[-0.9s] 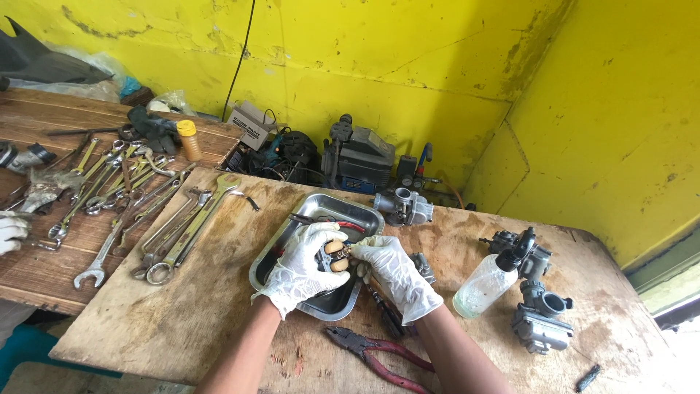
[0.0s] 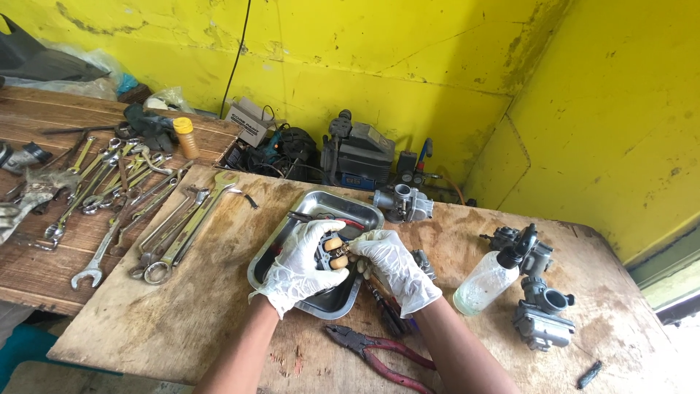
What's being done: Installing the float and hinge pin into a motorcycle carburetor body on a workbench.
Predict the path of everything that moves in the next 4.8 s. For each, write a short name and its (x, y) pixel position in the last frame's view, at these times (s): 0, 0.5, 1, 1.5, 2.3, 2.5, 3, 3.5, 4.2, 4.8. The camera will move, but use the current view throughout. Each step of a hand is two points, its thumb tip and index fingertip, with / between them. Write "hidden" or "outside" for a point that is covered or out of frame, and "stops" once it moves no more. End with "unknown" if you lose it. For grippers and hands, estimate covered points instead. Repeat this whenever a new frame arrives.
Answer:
left hand: (348, 271)/(344, 229) (339, 244)/(344, 231) (332, 243)/(338, 225) (331, 243)/(334, 224) (328, 233)/(334, 218) (330, 232)/(335, 218) (355, 270)/(346, 226) (343, 265)/(339, 223) (345, 270)/(341, 221) (343, 269)/(350, 234)

